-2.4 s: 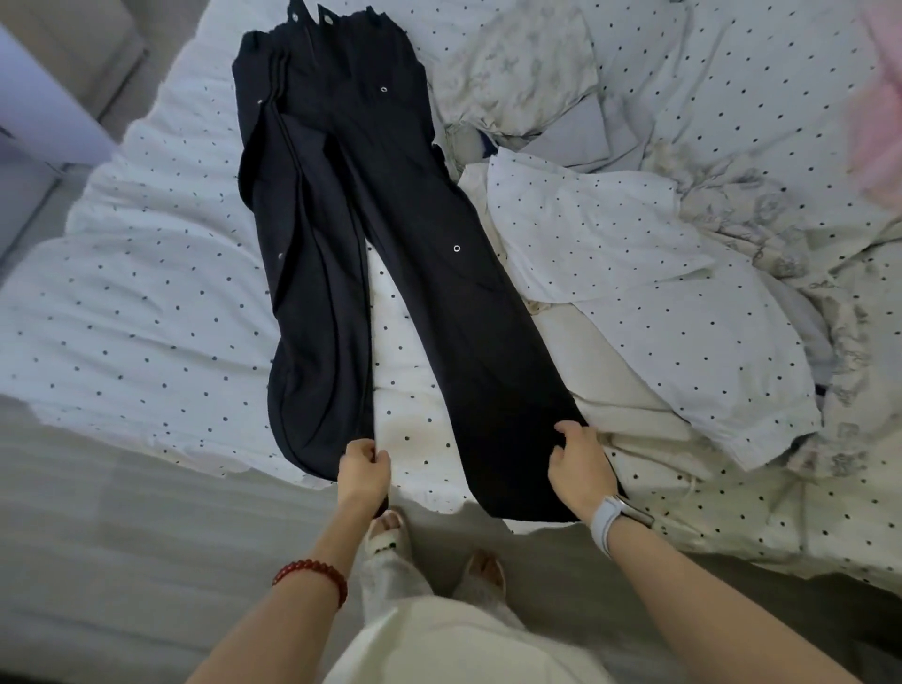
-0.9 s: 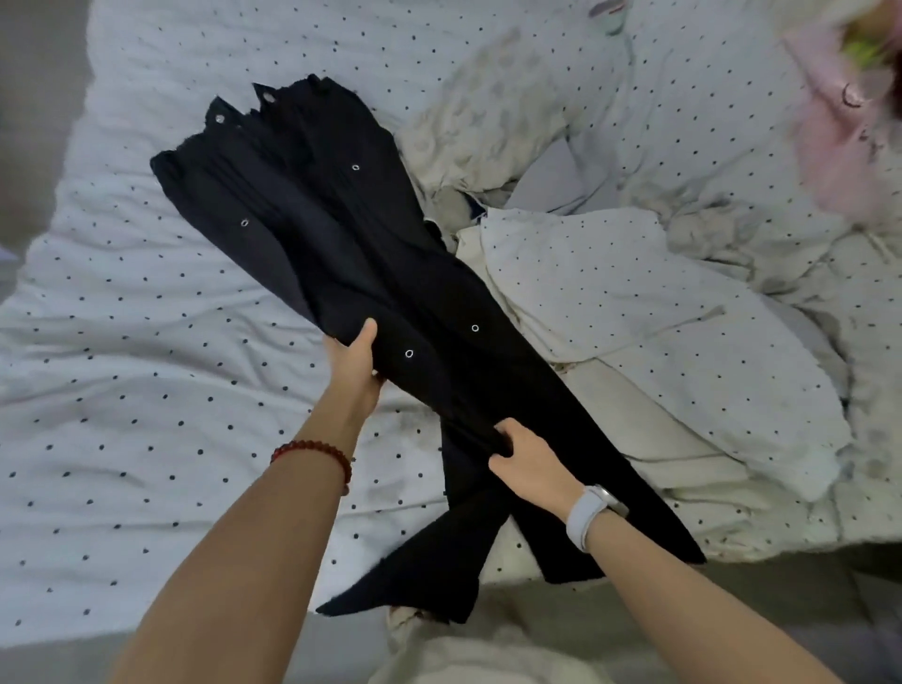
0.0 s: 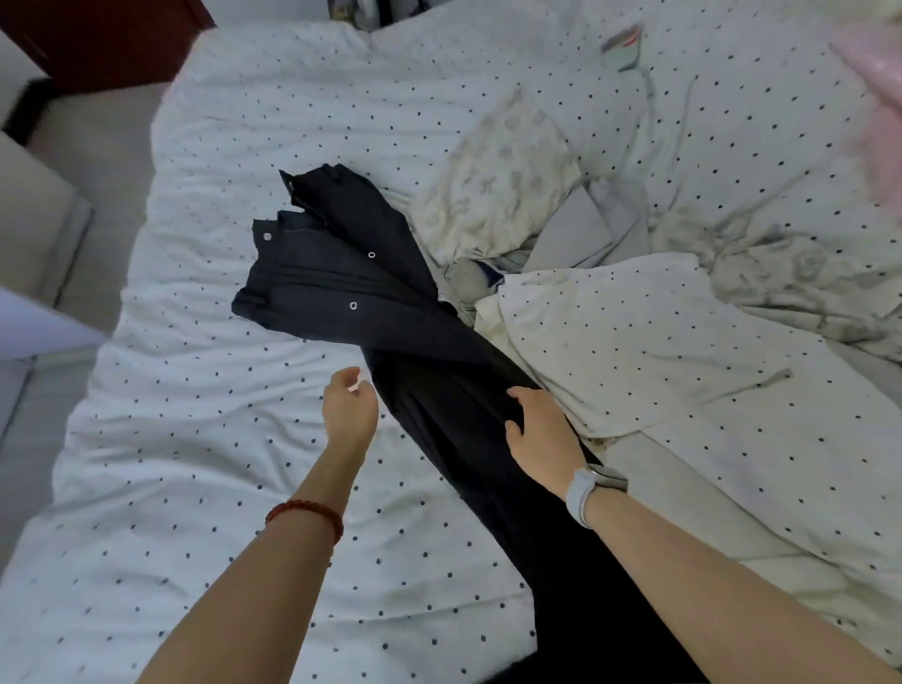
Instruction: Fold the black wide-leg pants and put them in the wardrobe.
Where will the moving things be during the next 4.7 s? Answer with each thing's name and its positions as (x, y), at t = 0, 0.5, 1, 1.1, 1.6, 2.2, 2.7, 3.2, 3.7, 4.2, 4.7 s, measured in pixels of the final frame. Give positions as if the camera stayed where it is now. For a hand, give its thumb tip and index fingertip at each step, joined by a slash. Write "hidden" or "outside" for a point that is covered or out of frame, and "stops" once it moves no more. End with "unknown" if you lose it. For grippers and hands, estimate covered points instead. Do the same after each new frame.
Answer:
black wide-leg pants: (444, 388) (358, 299) (309, 308) (336, 302) (362, 298) (386, 307) (405, 352) (430, 369) (443, 377) (452, 399) (485, 441)
left hand: (359, 381)/(353, 365) (261, 283)/(259, 294) (214, 153)/(213, 151) (270, 158)/(278, 154) (261, 189)/(237, 198) (279, 221)/(278, 225) (351, 298)/(357, 305) (357, 352)/(348, 366) (414, 383)/(416, 389) (558, 564)/(541, 552) (580, 647)/(576, 624)
right hand: (507, 416)/(509, 382) (372, 323)/(364, 275) (311, 257)/(321, 272) (368, 246)/(378, 251) (373, 237)/(377, 251) (397, 222)/(411, 218) (432, 335)/(438, 335) (486, 389)/(510, 360) (577, 449)/(572, 477) (619, 594)/(624, 586) (697, 598)/(691, 585)

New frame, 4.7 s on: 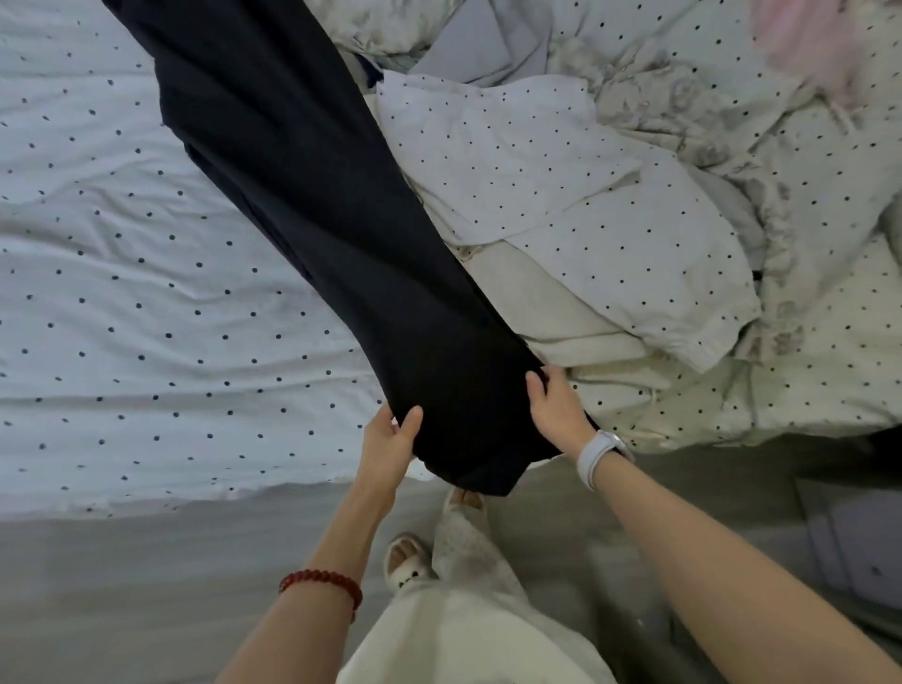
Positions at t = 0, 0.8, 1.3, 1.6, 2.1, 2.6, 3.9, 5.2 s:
black wide-leg pants: (338, 219) (374, 250) (351, 220) (331, 195) (304, 161) (301, 151) (294, 154) (333, 201)
left hand: (416, 406)/(419, 394) (441, 478)/(419, 467) (319, 300)/(316, 292) (289, 207)/(282, 217) (203, 140)/(178, 155) (124, 48)/(128, 67) (172, 15)/outside (415, 396)/(394, 383)
right hand: (530, 375)/(531, 374) (610, 436)/(599, 425) (470, 255)/(462, 247) (385, 161)/(404, 159) (352, 92)/(361, 105) outside (221, 13)/outside (515, 380)/(513, 340)

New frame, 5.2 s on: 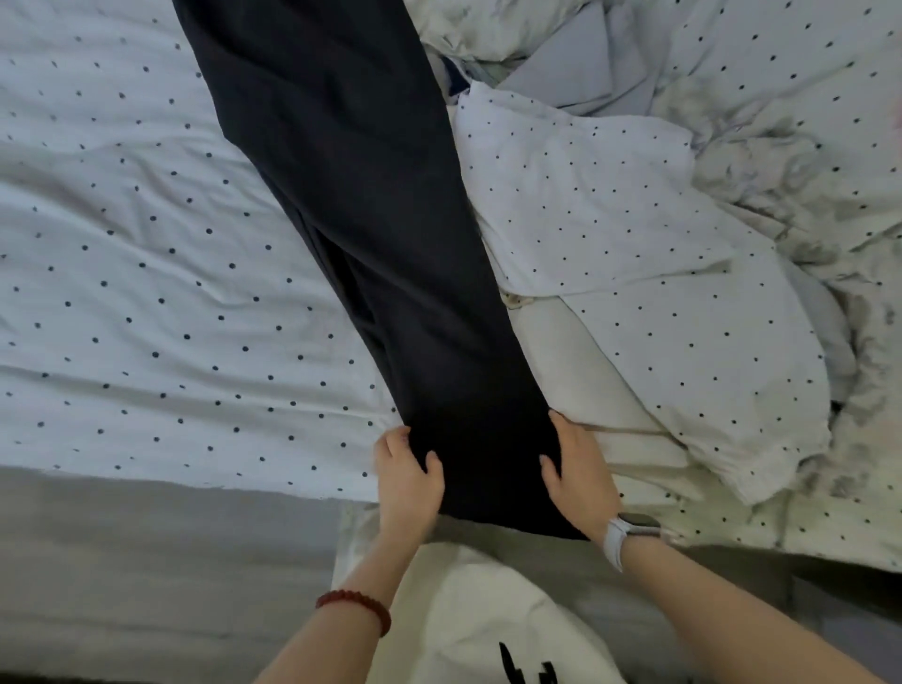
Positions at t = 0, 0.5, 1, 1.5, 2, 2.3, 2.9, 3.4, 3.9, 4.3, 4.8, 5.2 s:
black wide-leg pants: (388, 226) (405, 252) (411, 316) (416, 405) (476, 415) (464, 379) (414, 305) (396, 239) stops
left hand: (429, 448)/(410, 425) (444, 496)/(440, 504) (421, 544)/(431, 536) (435, 626)/(464, 618) (466, 614)/(486, 664) (470, 644)/(457, 637) (393, 444)/(415, 448) (363, 266)/(344, 273) (319, 290)/(344, 304) (303, 156)/(317, 169) (266, 168)/(251, 183) (335, 184)/(326, 138)
right hand: (538, 453)/(545, 407) (569, 501)/(568, 520) (608, 541)/(604, 522) (653, 584)/(670, 627) (697, 575)/(711, 629) (660, 590)/(647, 588) (523, 420)/(507, 392) (460, 270)/(478, 241) (476, 259)/(485, 255) (456, 207)/(454, 212) (456, 209)/(467, 208) (391, 210)/(375, 161)

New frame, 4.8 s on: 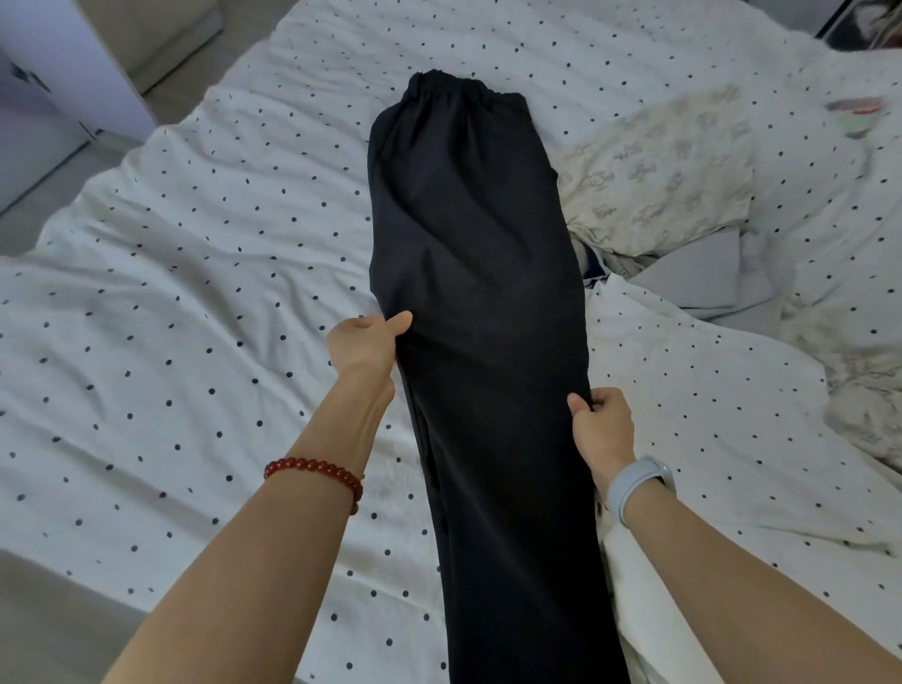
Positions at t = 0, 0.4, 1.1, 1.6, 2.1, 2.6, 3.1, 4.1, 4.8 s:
black wide-leg pants: (493, 388) (489, 388) (489, 388) (500, 425) (527, 519) (559, 580) (564, 612) outside (494, 154)
left hand: (407, 316)/(391, 329) (466, 342)/(467, 296) (484, 671)/(480, 608) outside outside outside outside outside outside
right hand: (577, 392)/(585, 390) (508, 375)/(505, 324) outside/(549, 629) outside outside outside outside outside outside

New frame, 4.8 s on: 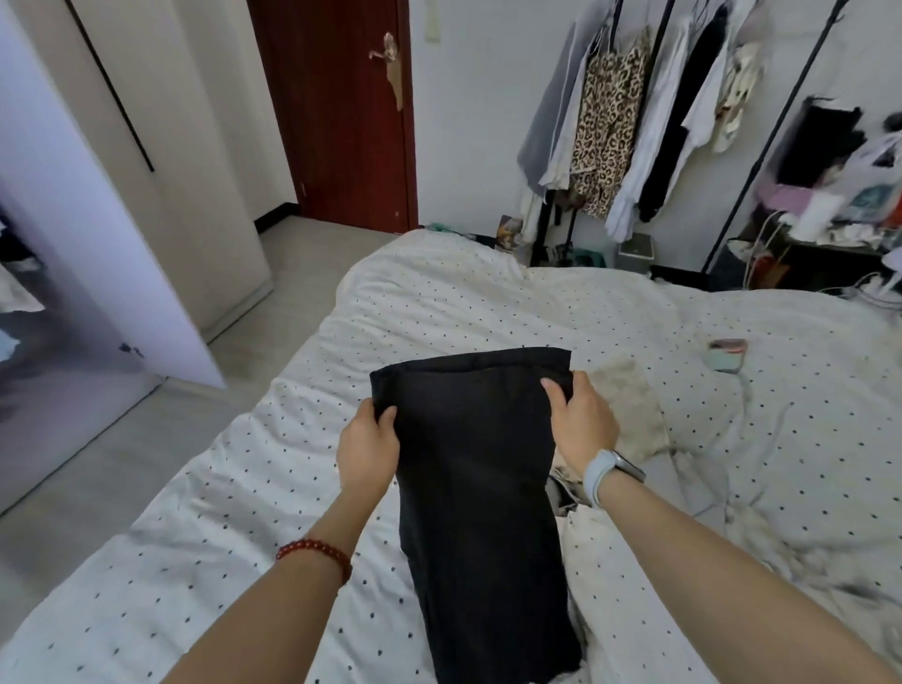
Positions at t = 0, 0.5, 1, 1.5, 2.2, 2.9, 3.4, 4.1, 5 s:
black wide-leg pants: (475, 494) (471, 452) (474, 486) (474, 486) (477, 500) (468, 570) (467, 478) (452, 462) (452, 462)
left hand: (385, 402)/(386, 414) (402, 374)/(400, 388) (456, 446)/(448, 425) (426, 507)/(402, 483) (449, 609)/(444, 612) (415, 681)/(386, 664) (411, 489)/(425, 482) (446, 465)/(448, 434) (378, 497)/(365, 487)
right hand: (552, 374)/(567, 383) (513, 354)/(521, 363) (490, 434)/(483, 417) (542, 496)/(548, 477) (548, 609)/(553, 608) outside/(539, 622) (542, 472)/(536, 473) (494, 449)/(488, 427) (509, 492)/(519, 475)

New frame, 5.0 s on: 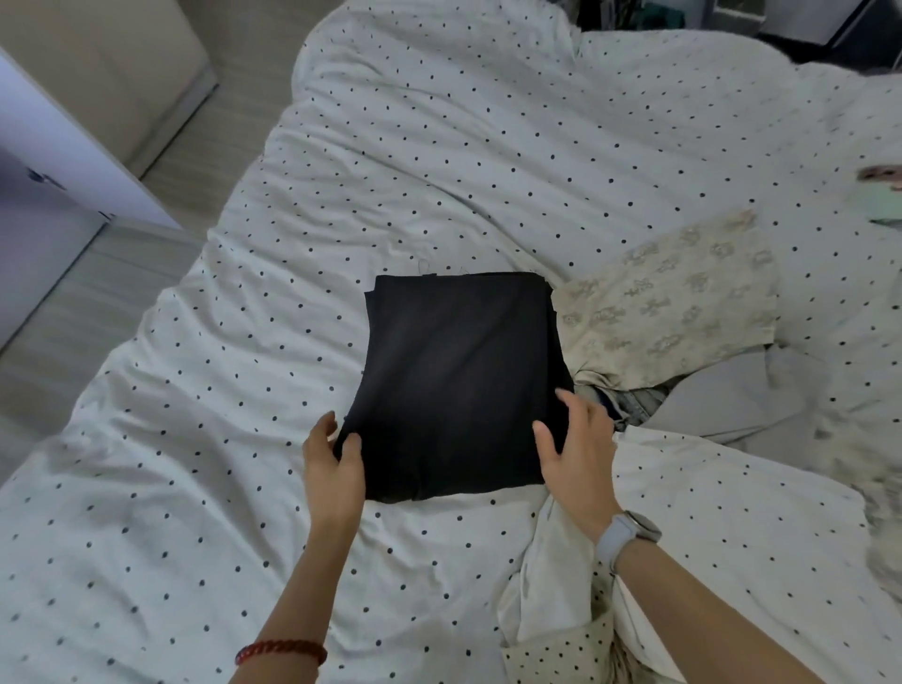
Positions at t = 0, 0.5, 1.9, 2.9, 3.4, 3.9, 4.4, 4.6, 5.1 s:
black wide-leg pants: (455, 384) (460, 384) (376, 477) hidden hidden hidden hidden hidden hidden
left hand: (350, 432)/(334, 411) (425, 350)/(368, 330) (308, 447)/(277, 446) unknown
right hand: (537, 424)/(552, 395) (505, 360)/(571, 331) (424, 431)/(452, 410) unknown

